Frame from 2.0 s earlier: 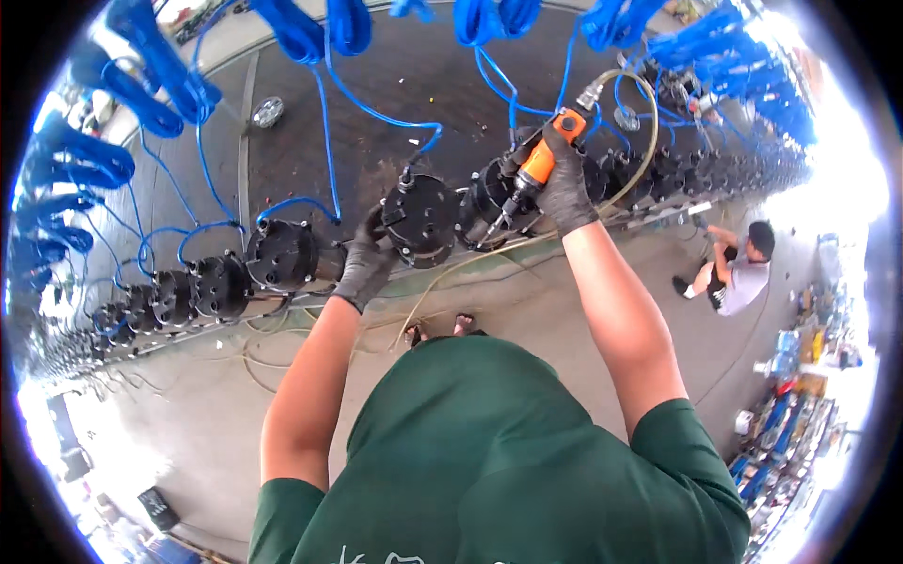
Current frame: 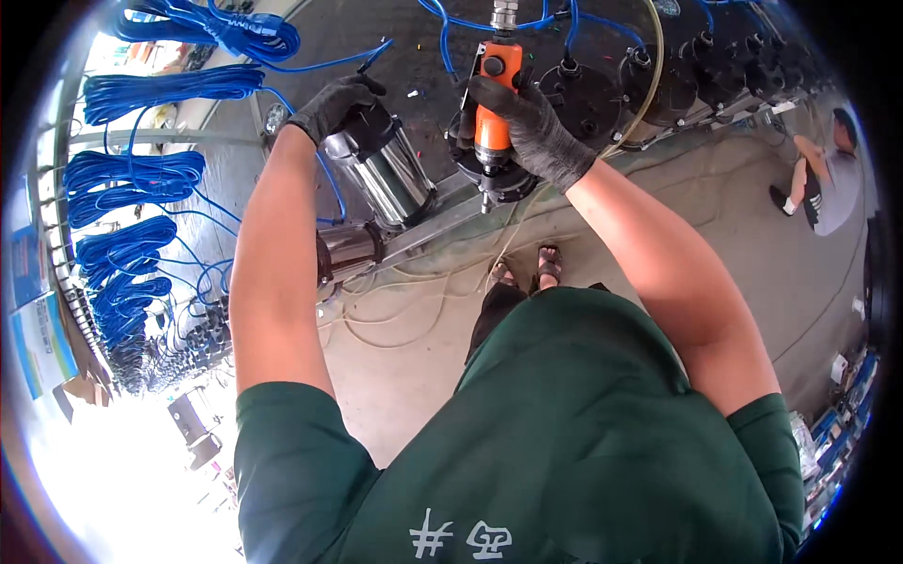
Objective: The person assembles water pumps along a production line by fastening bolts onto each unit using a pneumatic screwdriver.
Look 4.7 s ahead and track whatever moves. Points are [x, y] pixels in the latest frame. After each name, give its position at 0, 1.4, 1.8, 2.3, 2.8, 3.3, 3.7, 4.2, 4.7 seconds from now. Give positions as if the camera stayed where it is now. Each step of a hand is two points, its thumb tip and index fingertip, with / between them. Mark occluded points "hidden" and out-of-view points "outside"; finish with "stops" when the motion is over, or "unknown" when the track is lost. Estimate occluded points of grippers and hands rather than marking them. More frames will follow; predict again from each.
orange pneumatic screwdriver: [494, 106] [493, 102] [478, 105] [478, 88] [472, 87] [477, 112] [603, 253] [678, 308] [704, 326]
steel water pump with black cap: [377, 161] [382, 149] [370, 195] [358, 226] [373, 220] [375, 225] stops
left hand: [370, 105]/[384, 92] [350, 90]/[341, 113] [365, 171]/[362, 156] [353, 196]/[342, 184] [358, 213]/[346, 192] [357, 195]/[346, 187] [369, 202]/[346, 186] [369, 199]/[343, 183] [364, 186]/[332, 166]
right hand: [475, 90]/[468, 95] [477, 85]/[474, 91] [463, 99]/[462, 69] [451, 96]/[447, 95] [442, 92]/[445, 92] [448, 127]/[457, 118] [595, 243]/[592, 227] [681, 296]/[675, 290] [703, 315]/[699, 317]

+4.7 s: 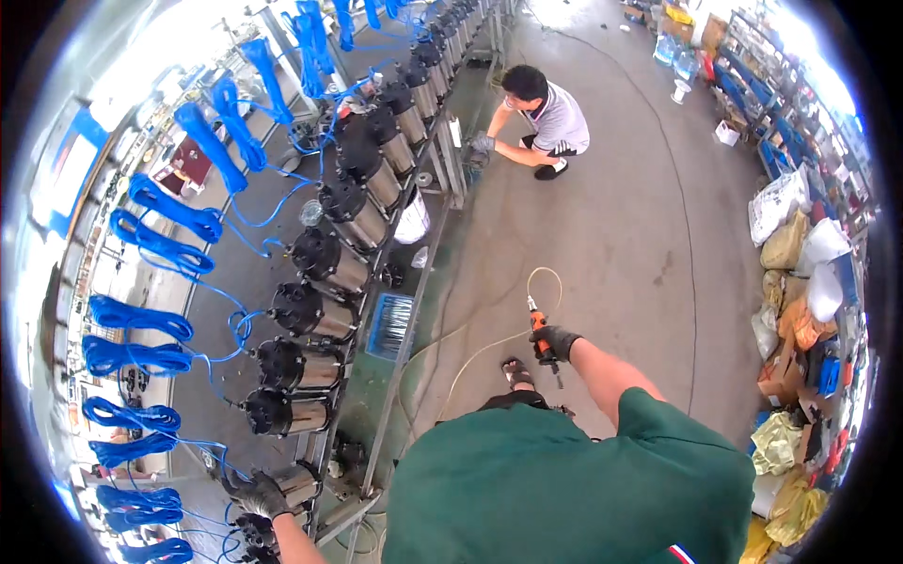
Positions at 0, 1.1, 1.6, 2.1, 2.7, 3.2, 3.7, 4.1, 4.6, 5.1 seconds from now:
orange pneumatic screwdriver: [542, 338] [586, 339] [590, 342] [568, 286] [548, 239] [553, 205] [550, 184] [567, 171] [577, 167] [569, 165]
steel water pump with black cap: [284, 488] [285, 427] [283, 432] [288, 422] [285, 451] [285, 405] hidden hidden hidden hidden
left hand: [252, 472]/[231, 470] [275, 414]/[262, 408] [271, 423]/[254, 411] [276, 416]/[252, 409] [267, 418]/[250, 423] [271, 366]/[254, 374] [358, 138]/[341, 134] [396, 73]/[383, 71] [390, 78]/[381, 80] [390, 78]/[376, 85]
right hand: [529, 337]/[532, 340] [591, 352]/[590, 349] [598, 357]/[598, 353] [571, 302]/[565, 286] [552, 250]/[545, 239] [554, 214]/[550, 210] [556, 188]/[554, 191] [574, 172]/[571, 177] [583, 168]/[583, 173] [574, 165]/[575, 170]

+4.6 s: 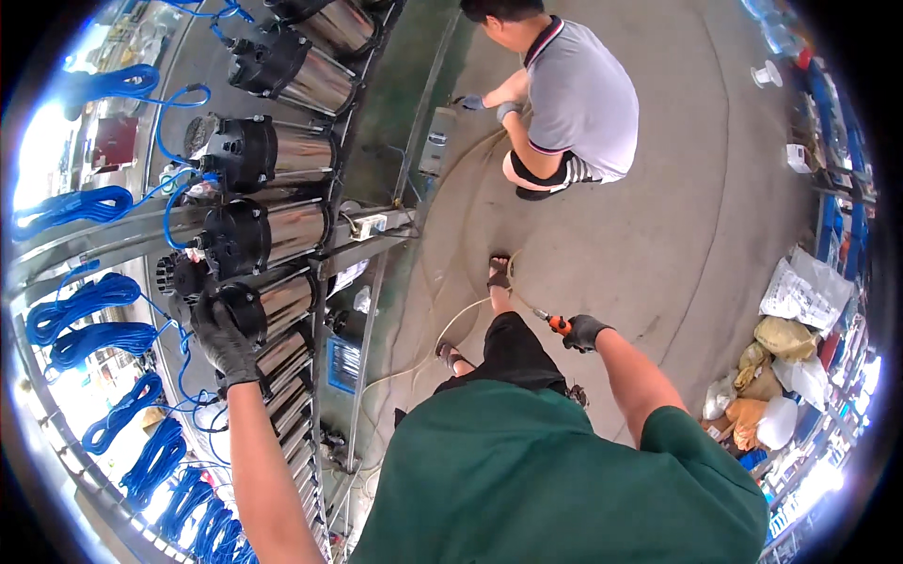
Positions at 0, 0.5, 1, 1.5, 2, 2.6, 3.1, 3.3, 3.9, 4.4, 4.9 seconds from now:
orange pneumatic screwdriver: [564, 327] [555, 313] [555, 315] [575, 331] [560, 353] [451, 392] [378, 425] [317, 470] [286, 539] [286, 553] [284, 539]
left hand: [218, 301]/[206, 292] [217, 309]/[207, 302] [217, 308]/[210, 298] [287, 352]/[262, 342] [481, 487]/[481, 489] [512, 487]/[516, 485] [491, 496]/[495, 492] [454, 510]/[457, 507] [345, 503]/[340, 498] [326, 481]/[324, 475] [319, 479]/[320, 473]
right hand: [567, 347]/[568, 339] [559, 331]/[560, 326] [558, 333]/[559, 326] [579, 349]/[581, 341] [557, 368]/[560, 358] [435, 389]/[441, 388] [364, 422]/[358, 417] [311, 473]/[300, 464] [292, 543]/[275, 531] [293, 551]/[278, 546] [289, 539]/[279, 535]

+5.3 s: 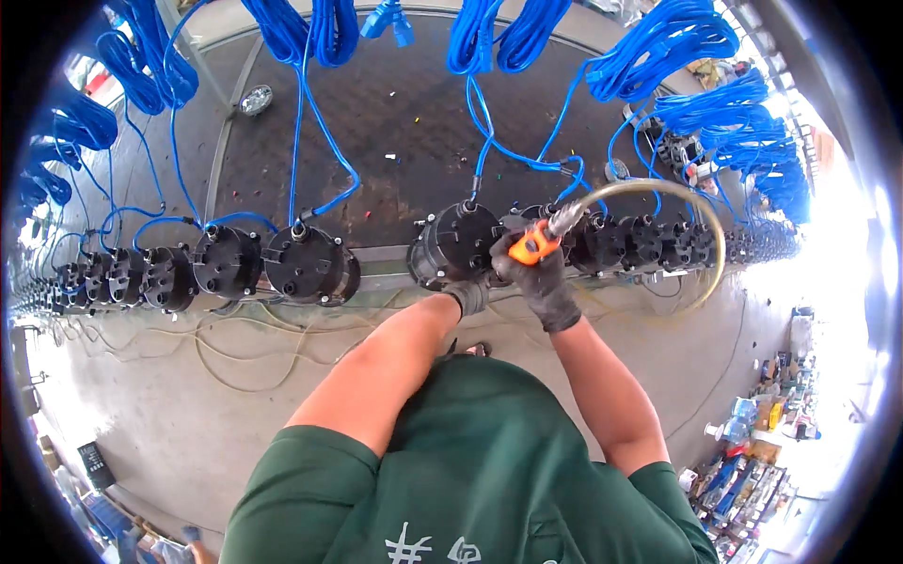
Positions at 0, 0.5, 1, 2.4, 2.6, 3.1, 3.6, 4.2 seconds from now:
orange pneumatic screwdriver: [533, 245] [559, 237] [548, 230] [469, 160] [477, 155] [445, 167] [425, 151] [415, 143]
steel water pump with black cap: [456, 245] [456, 244] [449, 245] [449, 249] [452, 243] [477, 260] [491, 264] [481, 265]
left hand: [493, 266]/[498, 266] [411, 296]/[407, 288] [418, 246]/[427, 230] [418, 252]/[421, 235] [420, 248]/[422, 231] [429, 231]/[419, 207] [443, 223]/[430, 193] [426, 217]/[423, 188]
right hand: [498, 265]/[507, 233] [541, 243]/[549, 205] [512, 247]/[520, 219] [431, 176]/[445, 144] [440, 163]/[456, 133] [410, 190]/[414, 165] [406, 179]/[405, 150] [399, 165]/[401, 144]

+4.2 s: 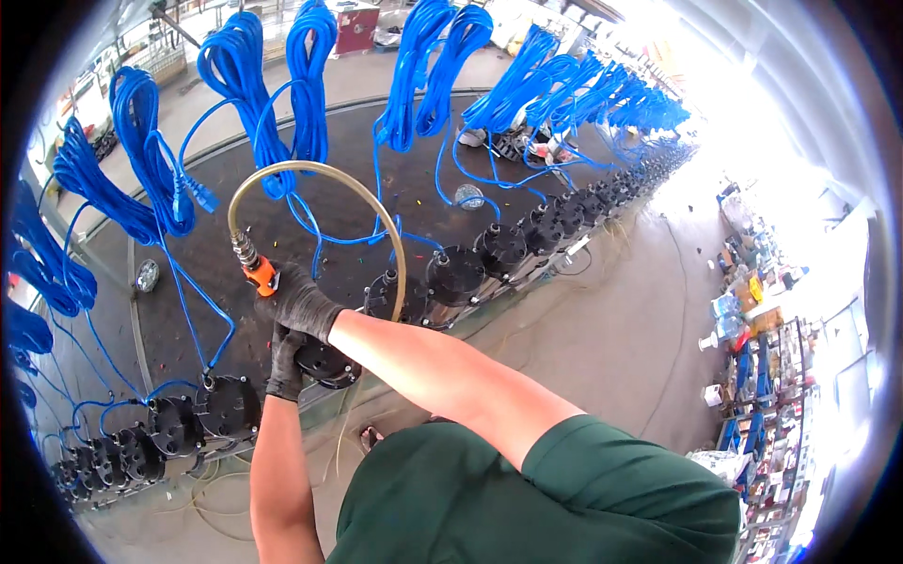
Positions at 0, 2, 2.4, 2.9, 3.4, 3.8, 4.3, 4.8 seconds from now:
orange pneumatic screwdriver: [262, 276] [367, 309] [357, 321] [362, 321] [322, 340] [296, 337] [291, 339] [285, 348]
steel water pump with black cap: [326, 358] [307, 360] [321, 351] [325, 346] [324, 354] [324, 367] [293, 383] [300, 382]
left hand: [300, 332]/[293, 306] [300, 337]/[289, 317] [332, 386]/[321, 377] [327, 380]/[320, 376] [327, 381]/[321, 376] [330, 383]/[323, 379] [340, 369]/[292, 343] [341, 375]/[301, 352]
right hand: [259, 300]/[254, 282] [343, 346]/[339, 326] [339, 355]/[333, 331] [341, 355]/[332, 336] [301, 372]/[290, 345] [285, 369]/[280, 350] [288, 380]/[276, 356] [281, 383]/[274, 360]

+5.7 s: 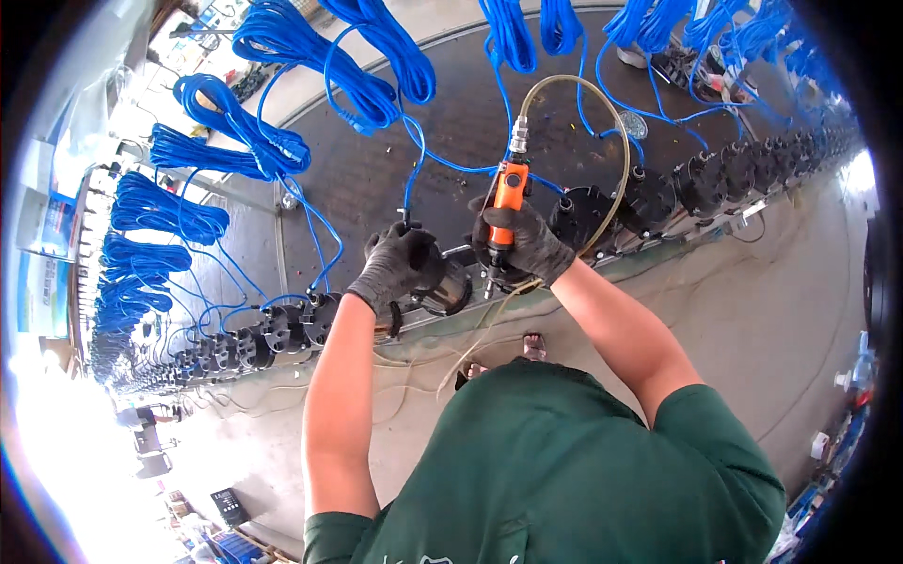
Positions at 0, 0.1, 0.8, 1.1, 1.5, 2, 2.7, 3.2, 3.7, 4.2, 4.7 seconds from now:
orange pneumatic screwdriver: [505, 209] [502, 211] [498, 219] [458, 233] [442, 249] [427, 248] [409, 246] [413, 235] [502, 207] [520, 217] [518, 217]
steel water pump with black cap: [426, 272] [420, 278] [423, 280] [427, 281] [427, 280] [400, 283] [421, 292] [422, 288] [415, 273] [416, 240] [415, 239]
left hand: [432, 275]/[426, 238] [431, 276]/[429, 247] [497, 280]/[495, 272] [497, 280]/[497, 271] [492, 282]/[493, 272] [465, 331]/[473, 317] [429, 274]/[407, 240] [424, 270]/[411, 239] [410, 238]/[404, 222] [392, 181]/[398, 180] [402, 174]/[408, 175]
right hand: [490, 215]/[476, 205] [490, 216]/[476, 205] [472, 236]/[467, 201] [428, 269]/[426, 227] [420, 280]/[415, 257] [412, 280]/[408, 263] [405, 278]/[399, 257] [404, 270]/[400, 248] [478, 232]/[466, 203] [501, 229]/[489, 205] [502, 224]/[490, 205]

